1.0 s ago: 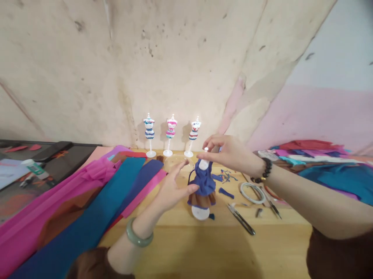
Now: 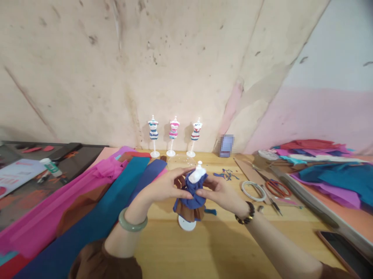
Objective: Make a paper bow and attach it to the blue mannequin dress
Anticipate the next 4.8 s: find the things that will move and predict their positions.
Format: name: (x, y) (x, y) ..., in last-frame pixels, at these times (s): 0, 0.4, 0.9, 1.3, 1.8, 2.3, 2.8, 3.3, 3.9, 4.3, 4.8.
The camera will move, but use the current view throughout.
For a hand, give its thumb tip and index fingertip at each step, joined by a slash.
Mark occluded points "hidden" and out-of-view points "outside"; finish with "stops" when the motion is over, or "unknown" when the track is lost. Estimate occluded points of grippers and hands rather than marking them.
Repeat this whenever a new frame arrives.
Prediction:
mini mannequin with blue and brown dress: (191, 196) (197, 199) (197, 198) (195, 193) (193, 191) (192, 189) (194, 186) (191, 184) (189, 184) (188, 184) (187, 180)
left hand: (192, 197)/(195, 169) (186, 195)/(197, 175) (185, 184)/(189, 191) (185, 181)/(187, 188) (184, 179)/(187, 186) (187, 180)/(188, 187) (185, 182)/(189, 186) (195, 182)/(193, 182) (189, 171)/(190, 181) (192, 176)/(186, 171) (191, 172)/(181, 162)
right hand: (196, 192)/(193, 183) (201, 199)/(199, 188) (200, 197)/(198, 194) (198, 189)/(197, 189) (195, 185)/(194, 183) (192, 184)/(193, 185) (194, 180)/(195, 186) (194, 182)/(201, 174) (197, 178)/(195, 181) stops

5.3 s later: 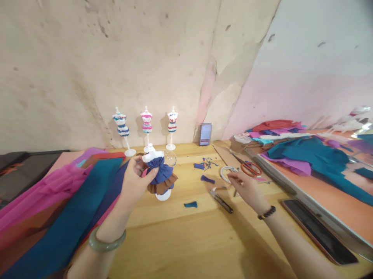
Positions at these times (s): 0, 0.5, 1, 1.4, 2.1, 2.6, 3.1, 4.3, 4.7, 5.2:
mini mannequin with blue and brown dress: (159, 172) (161, 173) (161, 175) (161, 179) (162, 175) stops
left hand: (158, 168)/(147, 161) (161, 171)/(148, 158) (161, 173)/(144, 146) (159, 176)/(147, 149) (175, 202)/(175, 198) (223, 206)/(219, 218) (214, 209)/(215, 213) (220, 197)/(224, 202) (219, 197)/(223, 201) (213, 196)/(215, 198)
right hand: (229, 178)/(226, 177) (220, 188)/(215, 186) (227, 187)/(222, 186) (225, 194)/(219, 187) (226, 199)/(223, 199) (223, 199)/(219, 199) (226, 194)/(221, 186) (231, 201)/(223, 187) (227, 198)/(222, 184) (227, 199)/(223, 192)

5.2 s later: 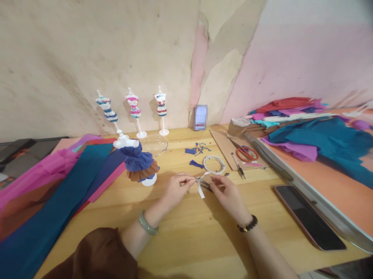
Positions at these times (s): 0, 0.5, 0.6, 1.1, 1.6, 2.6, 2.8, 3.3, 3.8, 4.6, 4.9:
black thread snips: (207, 187) (219, 193) (222, 187) (202, 181) (202, 171) (191, 175) (191, 176) (196, 185) hidden hidden (192, 210)
left hand: (194, 181)/(197, 183) (187, 172)/(188, 174) (187, 173)/(188, 174) (189, 177)/(192, 176) (187, 177)/(189, 178) (186, 174)/(185, 182) (186, 174)/(184, 181) (179, 177)/(179, 180) (171, 185)/(173, 186) (137, 178)/(128, 175) (144, 163)/(133, 162)
right hand: (211, 183)/(208, 177) (228, 198)/(216, 193) (226, 189)/(219, 189) (194, 185)/(198, 185) (198, 175)/(201, 175) (189, 177)/(195, 177) (190, 178)/(195, 178) (194, 187)/(192, 181) (184, 191)/(183, 191) (162, 182)/(161, 185) (153, 169)/(154, 166)

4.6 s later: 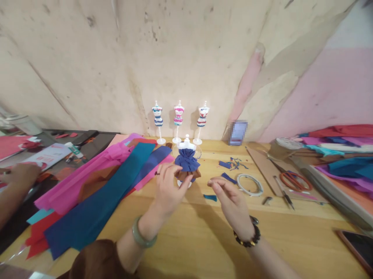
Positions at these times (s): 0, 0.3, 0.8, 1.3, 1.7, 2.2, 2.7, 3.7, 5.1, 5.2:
left hand: (189, 175)/(183, 171) (193, 164)/(186, 160) (183, 162)/(186, 161) (183, 162)/(185, 160) (183, 162)/(185, 159) (184, 163)/(186, 160) (183, 165)/(187, 160) (192, 161)/(186, 139) stops
right hand: (213, 184)/(209, 187) (207, 170)/(204, 168) (196, 169)/(192, 167) (192, 163)/(195, 162) (192, 160)/(197, 158) (191, 159)/(198, 153) (194, 160)/(201, 153) (194, 159)/(201, 151) (197, 159)/(203, 147) (198, 158)/(204, 146)

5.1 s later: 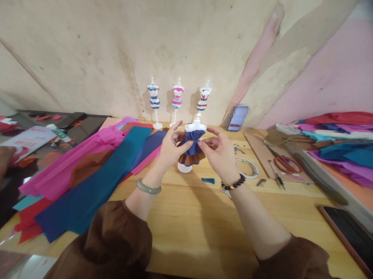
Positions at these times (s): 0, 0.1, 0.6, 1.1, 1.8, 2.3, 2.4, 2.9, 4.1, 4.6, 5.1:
mini mannequin with blue and brown dress: (192, 143) (192, 143) (193, 143) (192, 142) (193, 143) (197, 138) (199, 137) (208, 136) stops
left hand: (195, 142)/(183, 121) (194, 142)/(183, 121) (200, 141)/(188, 121) (189, 138)/(182, 120) (193, 150)/(188, 132) (197, 152)/(187, 135) (192, 150)/(184, 135) (183, 145)/(184, 142) (206, 137)/(203, 132) stops
right hand: (198, 142)/(204, 129) (199, 141)/(205, 129) (200, 142)/(206, 129) (202, 141)/(206, 129) (197, 116)/(202, 119) (200, 109)/(203, 118) (204, 107)/(207, 116) (219, 104)/(219, 111) (213, 106)/(214, 114) stops

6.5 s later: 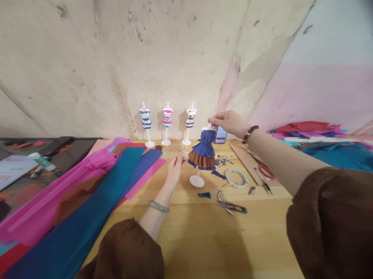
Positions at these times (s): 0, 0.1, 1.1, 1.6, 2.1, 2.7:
mini mannequin with blue and brown dress: (204, 152) (205, 147) (208, 130) stops
left hand: (181, 156)/(184, 159) (184, 161)/(185, 164) (188, 174)/(187, 171) (188, 175)/(188, 172) stops
right hand: (208, 120)/(209, 125) (211, 118)/(211, 122) (217, 109)/(216, 113) (214, 110)/(213, 109) (211, 112)/(211, 112) (222, 137)/(226, 142)

